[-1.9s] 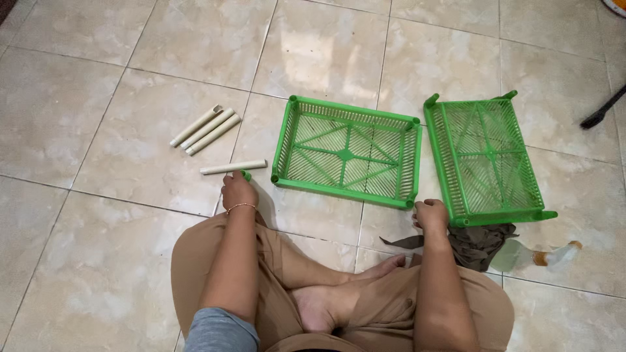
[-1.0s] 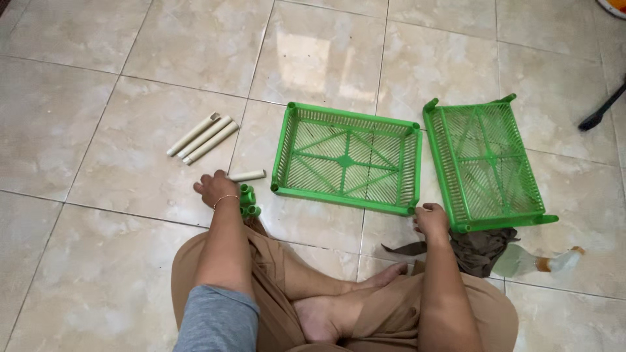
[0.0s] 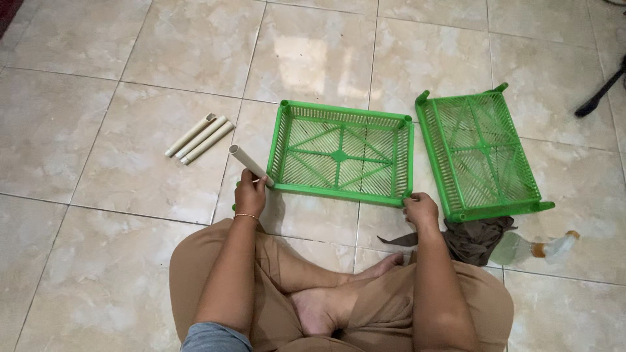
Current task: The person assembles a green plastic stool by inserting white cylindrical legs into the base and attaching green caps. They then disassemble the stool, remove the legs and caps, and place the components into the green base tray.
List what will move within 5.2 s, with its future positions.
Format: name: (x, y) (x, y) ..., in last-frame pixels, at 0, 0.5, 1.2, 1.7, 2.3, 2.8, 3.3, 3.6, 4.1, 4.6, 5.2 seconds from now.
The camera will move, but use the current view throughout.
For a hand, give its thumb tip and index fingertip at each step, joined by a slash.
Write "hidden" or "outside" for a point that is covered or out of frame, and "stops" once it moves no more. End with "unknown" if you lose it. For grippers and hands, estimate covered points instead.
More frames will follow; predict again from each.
white plastic tube: (251, 165) (264, 173) (264, 176) (262, 174) (273, 174) (269, 177) (262, 174) stops
white plastic tube: (207, 143) (207, 143) (207, 143) (207, 143) (207, 143) (207, 143) (207, 143) (215, 137) (160, 121) (409, 200) (431, 192)
left hand: (264, 177)/(256, 172) (269, 183)/(265, 177) (270, 185)/(264, 180) (273, 178)/(265, 173) (281, 181)/(277, 176) (271, 184)/(264, 170) (209, 152)/(201, 142) (213, 162)/(207, 151) (181, 151)/(166, 145) (362, 232)/(353, 199) (337, 229)/(336, 195)
right hand: (406, 200)/(412, 196) (405, 199)/(410, 196) (407, 201)/(414, 195) (400, 197)/(406, 196) (406, 198)/(411, 198) (404, 195)/(411, 194) (401, 194)/(410, 194) (403, 196)/(410, 194) (416, 188)/(430, 189) (405, 200)/(409, 193) (421, 190)/(434, 192)

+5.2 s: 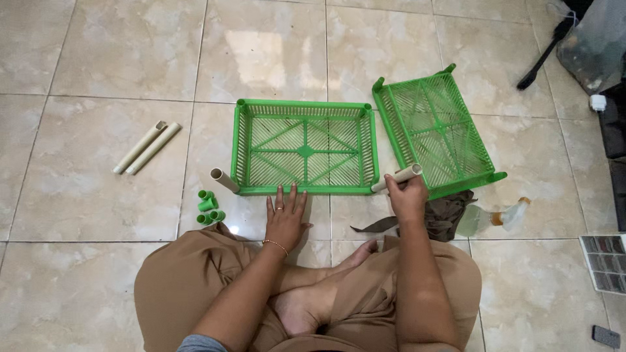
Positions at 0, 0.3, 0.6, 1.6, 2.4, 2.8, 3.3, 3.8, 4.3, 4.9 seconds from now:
green slotted plastic tray: (305, 150) (305, 150) (305, 150) (305, 150) (298, 154) (302, 166) stops
white plastic tube: (396, 178) (391, 180) (392, 177) (390, 174) (374, 179) (382, 196) stops
white plastic tube: (140, 147) (140, 147) (140, 147) (150, 135) (166, 147) (105, 123) (334, 198) (382, 106) (376, 111) (373, 111)
white plastic tube: (154, 148) (154, 148) (154, 148) (162, 138) (178, 146) (120, 121) (323, 181) (292, 167) (295, 163) (296, 163)
left hand: (309, 226)/(304, 191) (309, 227)/(305, 190) (310, 226)/(305, 189) (161, 148)/(142, 144) (178, 167)/(160, 168) (152, 156)/(141, 143) (319, 220)/(340, 204) (303, 188)/(300, 186) (291, 185)/(297, 177) (293, 188)/(295, 178)
right hand: (387, 177)/(399, 177) (379, 181)/(391, 182) (380, 177)/(388, 183) (379, 180)/(387, 184) (368, 195)/(372, 192) (402, 204)/(407, 189) (347, 167)/(350, 147) (392, 99)/(400, 90) (383, 99)/(387, 90) (377, 96)/(387, 94)

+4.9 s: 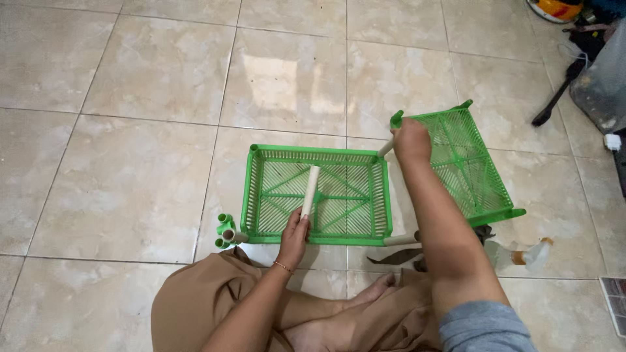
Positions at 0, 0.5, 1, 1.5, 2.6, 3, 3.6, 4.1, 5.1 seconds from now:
green slotted plastic tray: (456, 164) (456, 164) (456, 164) (456, 164) (456, 164) (456, 164) (456, 164) (475, 141) (371, 177)
white plastic tube: (309, 194) (313, 199) (282, 151) (249, 129) (245, 119) (247, 123) (247, 123) (247, 123) hidden
left hand: (306, 219)/(308, 209) (310, 220)/(306, 206) (317, 247)/(290, 213) (315, 251)/(296, 220) (312, 236)/(297, 221) (312, 236)/(292, 218) (311, 238)/(293, 217) (317, 238)/(297, 213) (261, 184)/(268, 177)
right hand: (393, 131)/(402, 130) (354, 130)/(376, 114) (280, 136)/(288, 119) (246, 118)/(248, 103) (227, 131)/(252, 116) (408, 161)/(412, 162) (422, 224)/(435, 233) (504, 200)/(514, 200) (567, 144)/(517, 145)

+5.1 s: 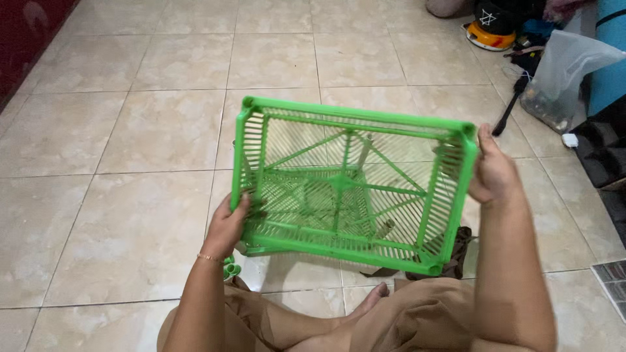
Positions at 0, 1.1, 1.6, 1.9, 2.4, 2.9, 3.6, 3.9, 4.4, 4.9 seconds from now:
green slotted plastic tray: (305, 210) (305, 210) (305, 210) (305, 210) (305, 210) (305, 210) (305, 210) (305, 210) (306, 213) (350, 213)
green slotted plastic tray: (344, 182) (306, 170) (303, 174) (302, 172) (300, 176) (303, 182) (299, 182) (299, 182) (303, 181) (356, 187)
white plastic tube: (229, 242) (229, 242) (229, 242) (229, 242) (229, 242) (229, 242) (229, 242) (229, 242) (234, 244) (336, 281)
left hand: (247, 195)/(254, 190) (230, 206)/(221, 191) (225, 205)/(220, 194) (227, 206)/(218, 191) (238, 231)/(218, 196) (227, 239)/(215, 205) (219, 240)/(218, 226) (210, 233)/(213, 222) (220, 231)/(220, 225) (308, 271)/(306, 257)
right hand: (486, 129)/(452, 137) (398, 191)/(402, 171) (395, 194)/(398, 174) (395, 190)/(397, 172) (388, 206)/(391, 194) (394, 219)/(390, 217) (393, 216)/(386, 216) (391, 216)/(386, 216) (398, 212)/(397, 212) (399, 205)/(399, 214)

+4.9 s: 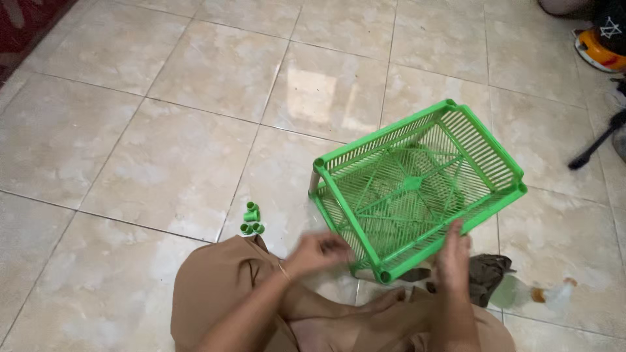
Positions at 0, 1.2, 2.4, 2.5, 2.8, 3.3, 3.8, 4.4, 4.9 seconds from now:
green slotted plastic tray: (393, 207) (390, 206) (491, 150) (497, 135) (432, 134) (385, 159) (389, 161) stops
green slotted plastic tray: (414, 184) (406, 183) (394, 124) (363, 145) (387, 184) (365, 199) (367, 207) stops
white plastic tube: (367, 275) (366, 276) (403, 246) (416, 249) (424, 247) (435, 245) stops
white plastic tube: hidden hidden (537, 35) (437, 50) (312, 167) (288, 207) stops
small green plastic cap: (258, 229) (258, 229) hidden hidden hidden hidden hidden hidden (285, 256)
pair of small green plastic caps: (251, 212) (251, 212) (251, 212) (251, 212) (251, 212) (251, 212) (245, 214) (275, 230) hidden
left hand: (344, 258)/(344, 244) (310, 189)/(300, 187) (237, 197)/(235, 193) (235, 197)/(234, 194) (235, 195)/(222, 195) (279, 227)/(243, 199) (259, 217)/(253, 212) (280, 226)/(277, 220) (298, 250)/(292, 238)
right hand: (461, 217)/(452, 225) (446, 238)/(428, 233) (492, 189)/(503, 181) (478, 187)/(486, 177) (413, 191)/(417, 199) (367, 224)/(372, 219) (348, 255)/(358, 240) (279, 255)/(289, 229) (290, 258)/(293, 243)

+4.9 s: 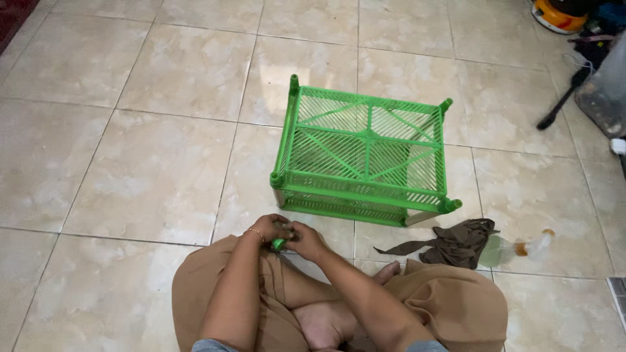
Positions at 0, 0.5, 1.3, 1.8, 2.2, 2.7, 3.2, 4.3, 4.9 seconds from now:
small green plastic cap: (279, 243) (352, 228) (462, 197) stops
small green plastic cap: (274, 238) (274, 238) (274, 238) (274, 238) (255, 240) (274, 192) (265, 175) (272, 165) (279, 167)
pair of small green plastic caps: hidden hidden (207, 229) (219, 210) (228, 208) (236, 204) (238, 208) stops
left hand: (291, 236)/(283, 227) (290, 218)/(282, 224) (218, 228)/(196, 235) (227, 219)/(210, 222) (228, 211)/(222, 205) (246, 204)/(232, 200) (248, 205)/(233, 199) (253, 205)/(240, 197) (251, 205)/(238, 198)
right hand: (284, 245)/(285, 231) (347, 236)/(352, 221) (455, 204)/(465, 189) (394, 213)/(402, 204) (263, 242)/(254, 238) (270, 202)/(281, 185) (260, 183)/(269, 165) (271, 175)/(269, 152) (279, 177)/(285, 159)

